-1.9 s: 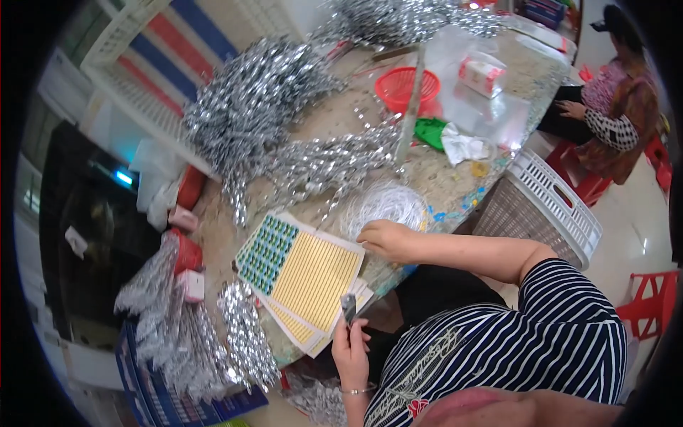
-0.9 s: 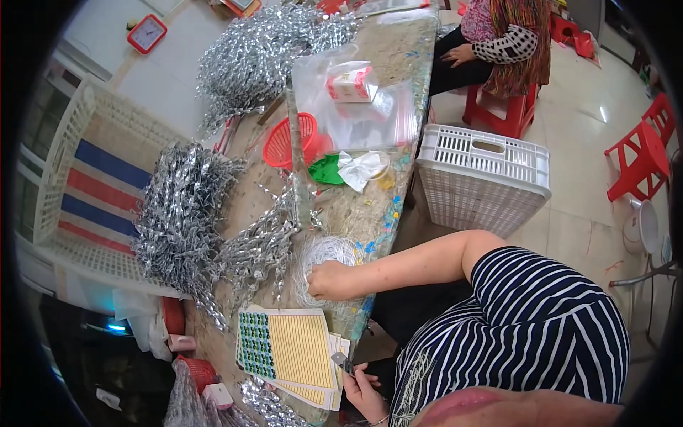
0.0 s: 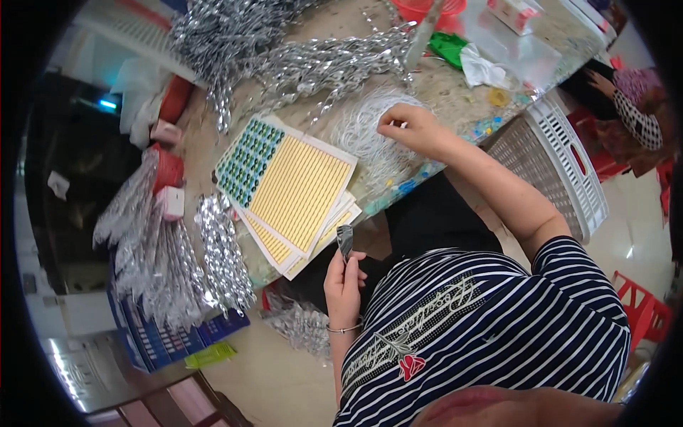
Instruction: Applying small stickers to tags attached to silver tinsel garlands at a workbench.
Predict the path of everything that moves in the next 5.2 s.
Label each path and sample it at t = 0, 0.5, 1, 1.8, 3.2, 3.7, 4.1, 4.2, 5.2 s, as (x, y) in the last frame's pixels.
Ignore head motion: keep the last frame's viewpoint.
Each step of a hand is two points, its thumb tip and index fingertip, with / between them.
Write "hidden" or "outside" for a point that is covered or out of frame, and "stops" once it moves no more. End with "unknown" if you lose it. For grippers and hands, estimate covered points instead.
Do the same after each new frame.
silver foil spiral strip: (345, 241) (328, 241) (343, 222) (338, 257) (334, 243) (333, 246) (327, 250) (330, 250) (348, 250)
single white string: (378, 130) (357, 140) (350, 231) (366, 241) hidden (361, 244) (361, 243) (362, 244) hidden
left hand: (352, 260)/(357, 251) (342, 251)/(339, 235) (353, 241)/(352, 232) (347, 269)/(350, 258) (349, 248)/(355, 254) (347, 251)/(352, 251) (341, 254)/(346, 253) (344, 255)/(349, 254) (361, 258)/(364, 261)
right hand: (381, 133)/(383, 129) (365, 130)/(363, 132) (356, 229)/(359, 234) (382, 224)/(387, 225) (370, 258)/(367, 253) (374, 248)/(378, 251) (378, 237)/(383, 241) (378, 238)/(383, 241) (374, 255)/(378, 255)

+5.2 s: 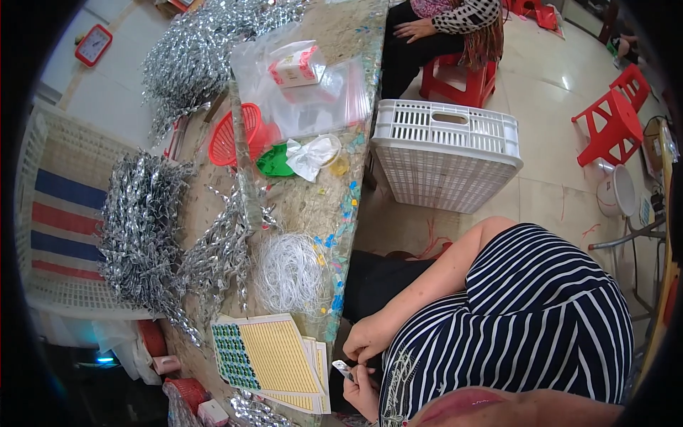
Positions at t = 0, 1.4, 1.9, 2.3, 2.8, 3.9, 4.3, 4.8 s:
silver foil spiral strip: (345, 370) (323, 382) (324, 381) (326, 380) (327, 378) (337, 380) (345, 385) (350, 389)
single white string: hidden (322, 382) (323, 378) (323, 378) (323, 377) (326, 377) (338, 374) (339, 383)
left hand: (359, 367)/(363, 367) (339, 389)/(319, 381) (341, 388)/(322, 379) (343, 386)/(322, 380) (345, 386)/(324, 379) (357, 381)/(324, 376) (359, 384)/(330, 376) (351, 384)/(333, 375)
right hand: (361, 362)/(365, 359) (329, 381)/(331, 379) (329, 377)/(330, 375) (327, 377)/(329, 373) (327, 374)/(327, 371) (330, 376)/(328, 374) (326, 376)/(325, 374) (323, 384)/(330, 384)

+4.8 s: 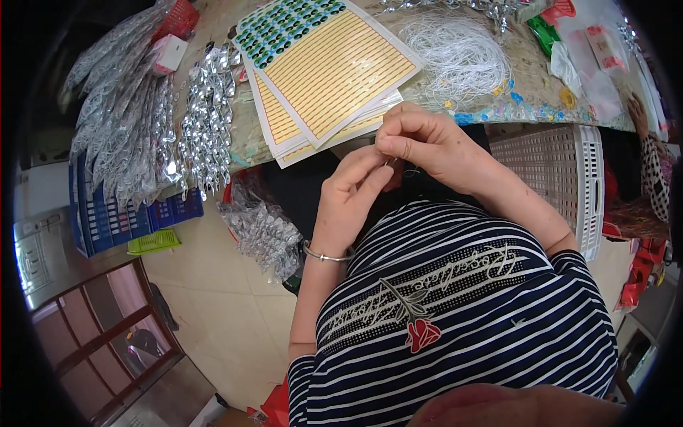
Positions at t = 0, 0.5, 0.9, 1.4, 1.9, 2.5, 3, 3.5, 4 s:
left hand: (389, 178)/(391, 149) (352, 183)/(357, 176) (343, 195)/(346, 188) (375, 171)/(380, 165) (379, 175)/(384, 170) (381, 174)/(387, 168) (377, 171)/(380, 164) stops
right hand: (385, 141)/(381, 150) (418, 163)/(414, 154) (444, 137)/(446, 138) (402, 149)/(402, 149) (401, 132)/(393, 141) (386, 162)/(381, 160) (390, 156)/(382, 159) (394, 159)/(385, 156) (415, 145)/(417, 149)

